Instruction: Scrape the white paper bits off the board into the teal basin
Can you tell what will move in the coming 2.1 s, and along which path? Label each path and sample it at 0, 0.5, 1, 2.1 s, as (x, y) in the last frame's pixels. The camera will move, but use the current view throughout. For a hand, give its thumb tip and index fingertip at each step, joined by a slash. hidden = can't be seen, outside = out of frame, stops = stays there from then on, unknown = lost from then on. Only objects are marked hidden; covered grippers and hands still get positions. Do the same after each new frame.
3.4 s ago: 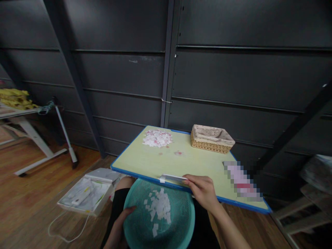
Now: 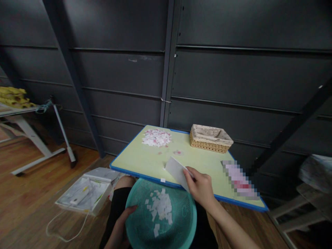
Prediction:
white plastic scraper: (177, 172) (180, 170) (172, 179) (178, 179)
right hand: (186, 172)/(181, 172) (188, 163)/(186, 166) (185, 190)/(177, 185) (187, 179)/(184, 183)

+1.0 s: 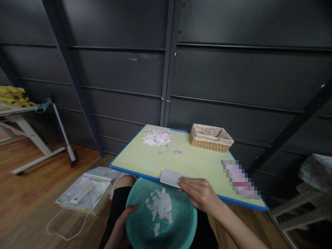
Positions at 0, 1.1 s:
right hand: (185, 189)/(177, 185) (188, 179)/(185, 183)

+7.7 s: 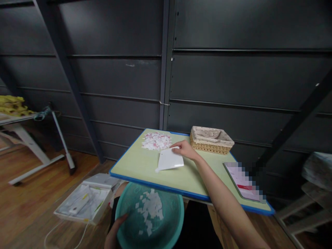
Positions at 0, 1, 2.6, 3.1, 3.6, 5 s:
white plastic scraper: (171, 160) (169, 144) (169, 146) (171, 148) stops
white paper bit: hidden hidden (162, 153) (162, 155) (161, 158) (161, 160)
right hand: (174, 151)/(169, 150) (175, 142)/(174, 140) stops

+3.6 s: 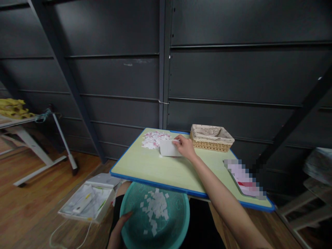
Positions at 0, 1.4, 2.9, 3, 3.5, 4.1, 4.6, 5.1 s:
white plastic scraper: (170, 148) (171, 148) (169, 154) (170, 155) (169, 154) (166, 157) (167, 156) (169, 156)
white paper bit: (161, 156) (161, 159) (156, 168) (157, 167) (156, 167) stops
right hand: (175, 142)/(173, 140) (175, 141)/(174, 140) (172, 144)/(172, 144) stops

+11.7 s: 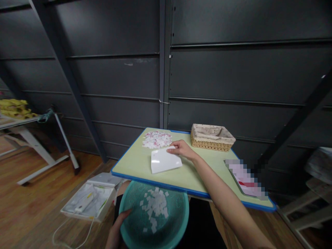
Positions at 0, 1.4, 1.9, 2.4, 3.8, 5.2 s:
white plastic scraper: (165, 160) (174, 151) (174, 152) (175, 153) (167, 164) (168, 143)
white paper bit: hidden (162, 160) (163, 162) hidden (155, 183) hidden
right hand: (169, 151)/(172, 152) (177, 145)/(180, 147) (177, 146)/(181, 148) (177, 147)/(180, 149) (168, 155)/(173, 156) (173, 141)/(174, 139)

